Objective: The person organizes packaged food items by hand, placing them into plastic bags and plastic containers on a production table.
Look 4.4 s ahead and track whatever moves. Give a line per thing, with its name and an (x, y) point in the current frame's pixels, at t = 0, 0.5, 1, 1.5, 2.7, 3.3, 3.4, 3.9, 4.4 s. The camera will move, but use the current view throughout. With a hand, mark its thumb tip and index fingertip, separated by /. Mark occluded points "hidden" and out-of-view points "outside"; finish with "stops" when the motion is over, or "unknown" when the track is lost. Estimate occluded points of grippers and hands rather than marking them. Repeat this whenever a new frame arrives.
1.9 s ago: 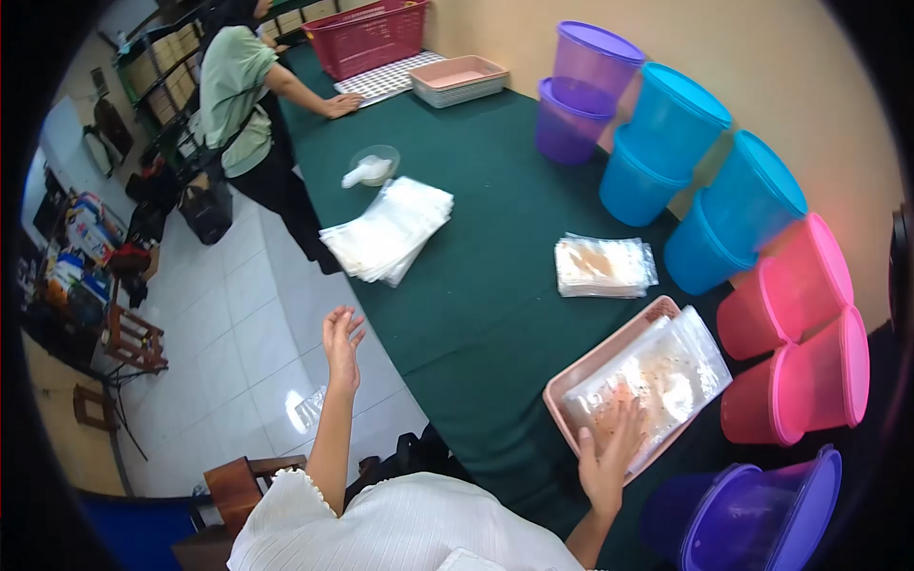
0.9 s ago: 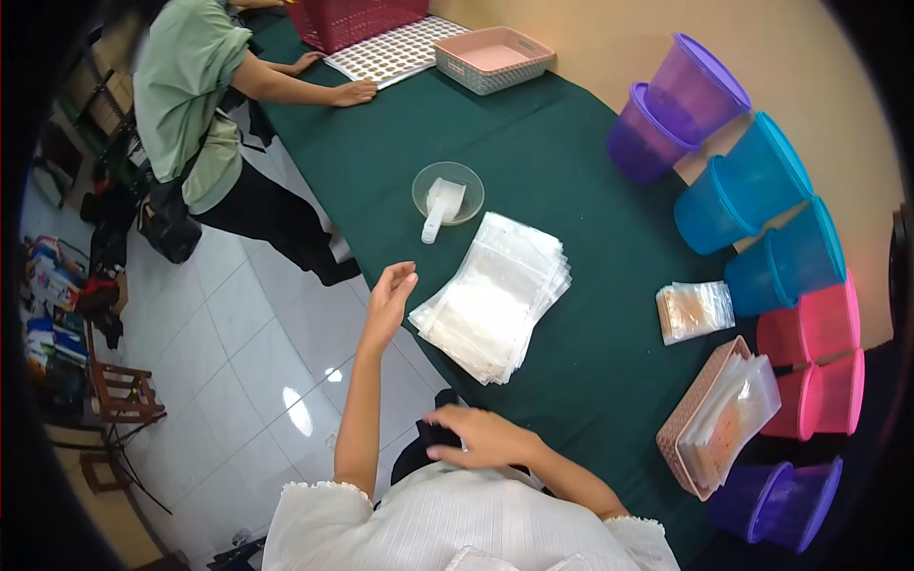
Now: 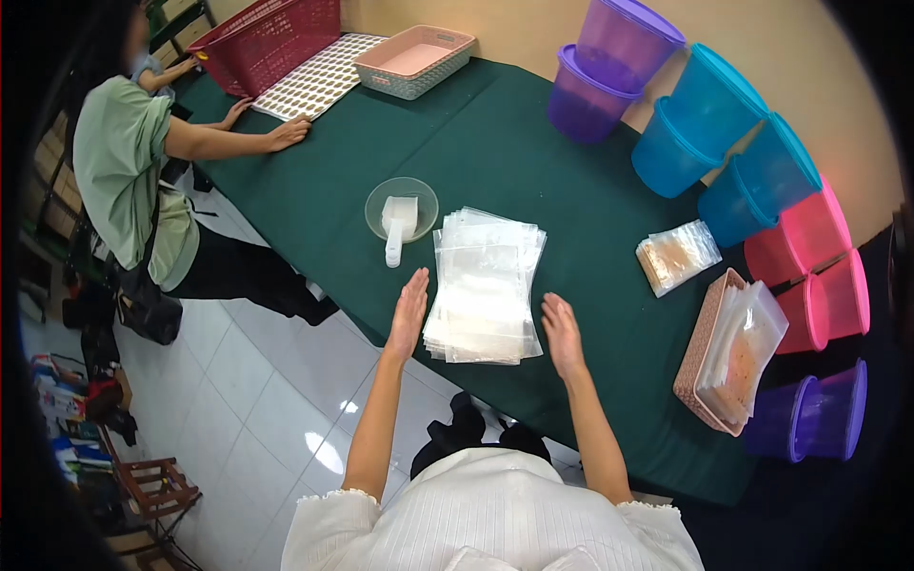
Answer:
stack of large clear empty plastic bags: (486, 288) (491, 292) (489, 291) (490, 287) (486, 301) (555, 358) (569, 371) (629, 402) (697, 399)
left hand: (404, 286)/(423, 270) (446, 295)/(443, 271) (435, 229)/(439, 217) (452, 285)/(418, 250) (503, 386)/(495, 329) (564, 334)/(549, 309) (582, 351)/(571, 326) (642, 376)/(636, 357) (704, 361)/(688, 345)
right hand: (561, 304)/(549, 294) (552, 298)/(541, 285) (538, 230)/(534, 223) (515, 230)/(533, 195) (496, 271)/(493, 243) (590, 340)/(592, 309) (604, 358)/(605, 327) (729, 399)/(689, 363) (712, 434)/(736, 394)

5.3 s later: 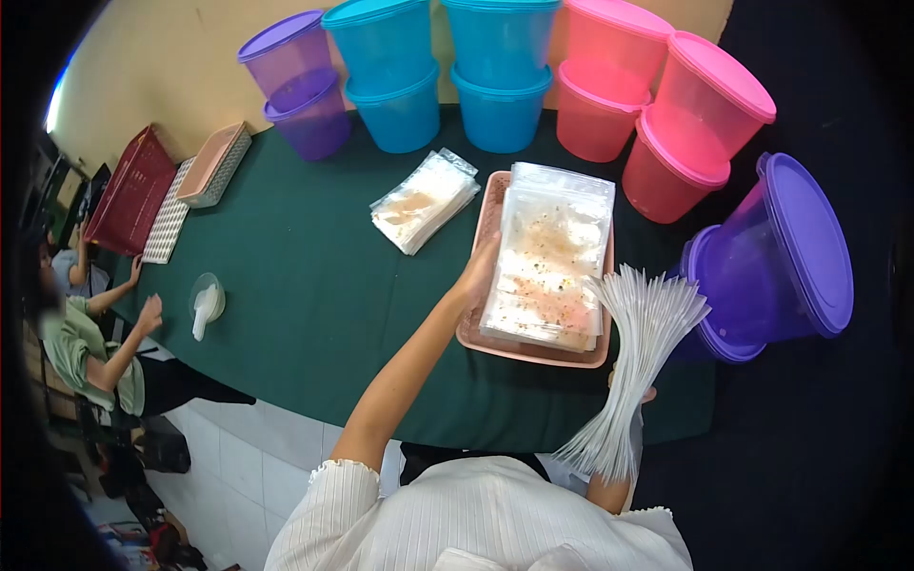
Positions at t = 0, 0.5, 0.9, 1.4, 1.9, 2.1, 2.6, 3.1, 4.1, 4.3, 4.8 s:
stack of large clear empty plastic bags: (580, 364) (647, 361) (654, 352) (654, 344) (653, 346) (651, 346) (639, 354) (646, 374) (499, 250) (474, 244) (463, 186)
stack of large pouches with orange seasoning: (548, 258) (554, 259) (558, 263) (566, 259) (565, 258) (563, 260) (555, 267) (507, 345) stops
left hand: (498, 232)/(516, 236) (499, 207)/(513, 208) (498, 212)/(513, 216) (513, 172)/(524, 180) (501, 253)/(512, 272) (488, 277)/(506, 289) (499, 275)/(520, 290) (435, 306)/(454, 297) (466, 341)/(468, 321) (474, 347)/(402, 276) (492, 283)/(427, 208)

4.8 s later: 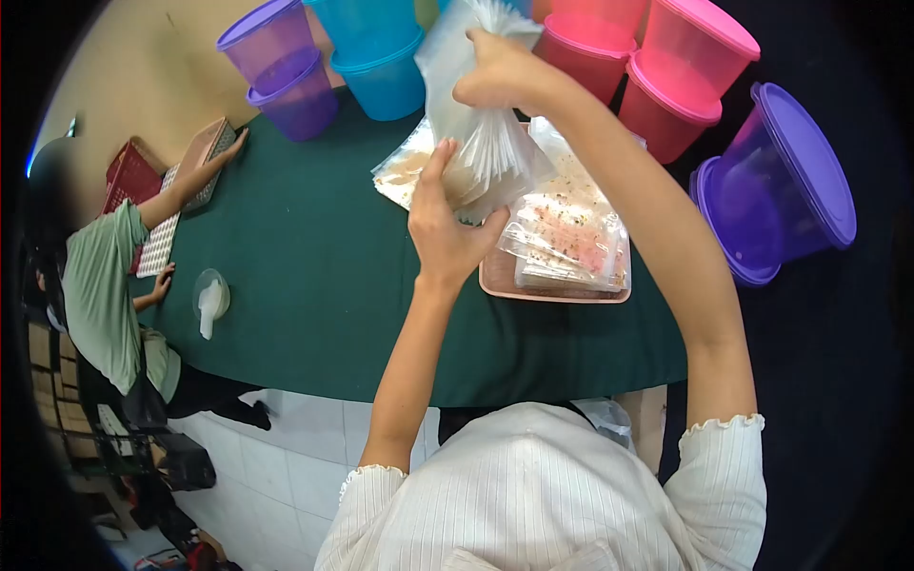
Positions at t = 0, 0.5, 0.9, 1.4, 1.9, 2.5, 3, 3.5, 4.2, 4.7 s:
stack of large clear empty plastic bags: (478, 121) (623, 180) (598, 177) (652, 203) (710, 237) (586, 182) (608, 252) (606, 218) (587, 185) (595, 191)
stack of large pouches with orange seasoning: (568, 221) (547, 203) (545, 218) (567, 184) (545, 207) stops
left hand: (518, 215)/(445, 145) (523, 224)/(508, 213) (533, 247)/(522, 229) (574, 292)/(582, 218) (586, 290)/(593, 236) (434, 321)/(385, 290) (558, 258)/(538, 183) (571, 171)/(557, 144) (565, 162)/(529, 147) (380, 321)/(367, 316)
right hand: (469, 93)/(474, 40) (662, 204)/(657, 136) (636, 195)/(633, 134) unknown

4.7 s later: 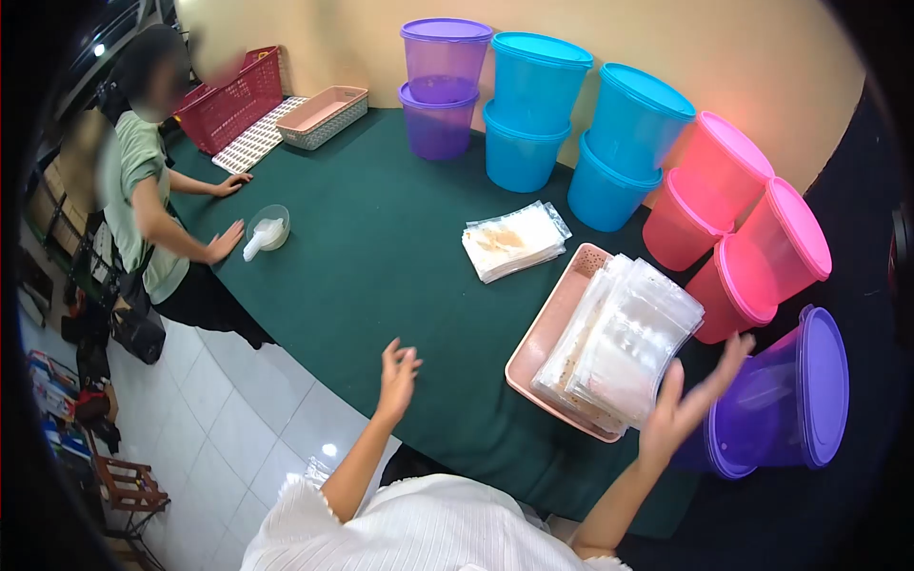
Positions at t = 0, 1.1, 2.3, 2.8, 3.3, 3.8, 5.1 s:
stack of small pouches with brown seasoning: (514, 241) (497, 236) (367, 331) (370, 329) (380, 326) (502, 319) (569, 305)
left hand: (408, 350)/(397, 338) (295, 292)/(300, 285) (350, 318)/(357, 305) (342, 335)/(350, 299) (357, 321)/(366, 299) (493, 274)/(505, 272) (579, 236)/(576, 224)
right hand: (682, 362)/(737, 335) (495, 237)/(508, 234) (405, 345)/(417, 336) (382, 359)/(401, 335) (390, 350)/(417, 340) (496, 354)/(525, 348) (535, 344)/(566, 331)

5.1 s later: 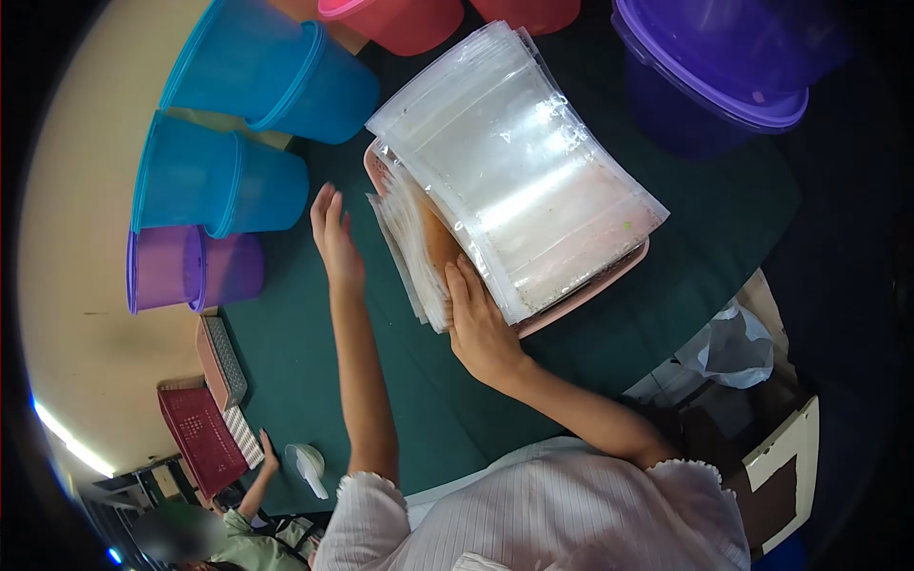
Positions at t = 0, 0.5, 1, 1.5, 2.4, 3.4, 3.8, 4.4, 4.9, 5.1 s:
stack of small pouches with brown seasoning: (418, 246) (394, 234) (401, 247) (452, 175) stops
pink plastic basket tray: (507, 214) (507, 214) (507, 214) (508, 174) (520, 133) stops
clear bowl with white scoop: (303, 464) (303, 464) (303, 464) (303, 464) (303, 464) (338, 423) (452, 393) (359, 233) (370, 163) (370, 164)
left hand: (335, 196)/(327, 183) (452, 245)/(410, 206) (419, 260)/(378, 238) (454, 247)/(455, 225) (326, 503)/(324, 495) (344, 441)/(328, 427) (440, 417)/(417, 385) (367, 264)/(349, 259) (376, 188)/(358, 190) (377, 189)/(361, 195)
right hand: (455, 310)/(453, 264) (450, 348)/(463, 282) (537, 383)/(562, 339) (560, 286)/(610, 239) (378, 365)/(369, 337) (590, 437)/(595, 424) (689, 320)/(706, 287) (516, 427)/(510, 419) (575, 327)/(570, 328) (678, 237)/(711, 216)

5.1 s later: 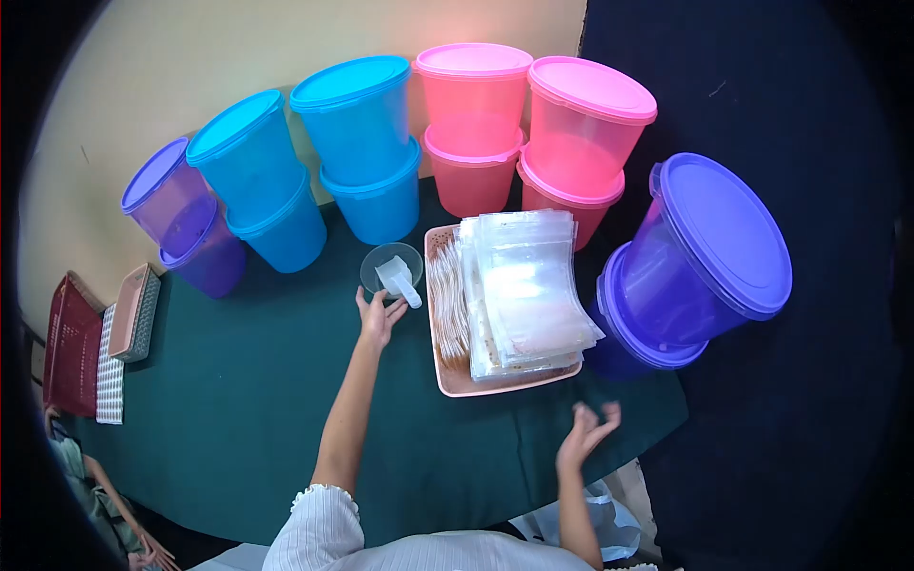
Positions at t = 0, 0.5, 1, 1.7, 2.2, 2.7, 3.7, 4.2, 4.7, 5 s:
pink plastic basket tray: (501, 310) (502, 312) (501, 323) (538, 378) stops
white plastic carrier bag: (586, 525) (586, 525) (586, 525) (586, 525) (586, 525) (597, 520) outside outside (220, 540) (229, 525)
stacked pair of dark purple lidded containers: (685, 268) (665, 247) (651, 259) stops
left hand: (386, 292)/(364, 286) (430, 368)/(450, 359) (434, 369)/(451, 358) (522, 494)/(524, 491) (582, 513)/(585, 511) (568, 530)/(570, 526) outside/(601, 547) outside unknown
right hand: (582, 411)/(609, 403) (608, 347)/(655, 335) (620, 467)/(640, 455) outside (598, 568)/(600, 567) (604, 545)/(602, 542) unknown

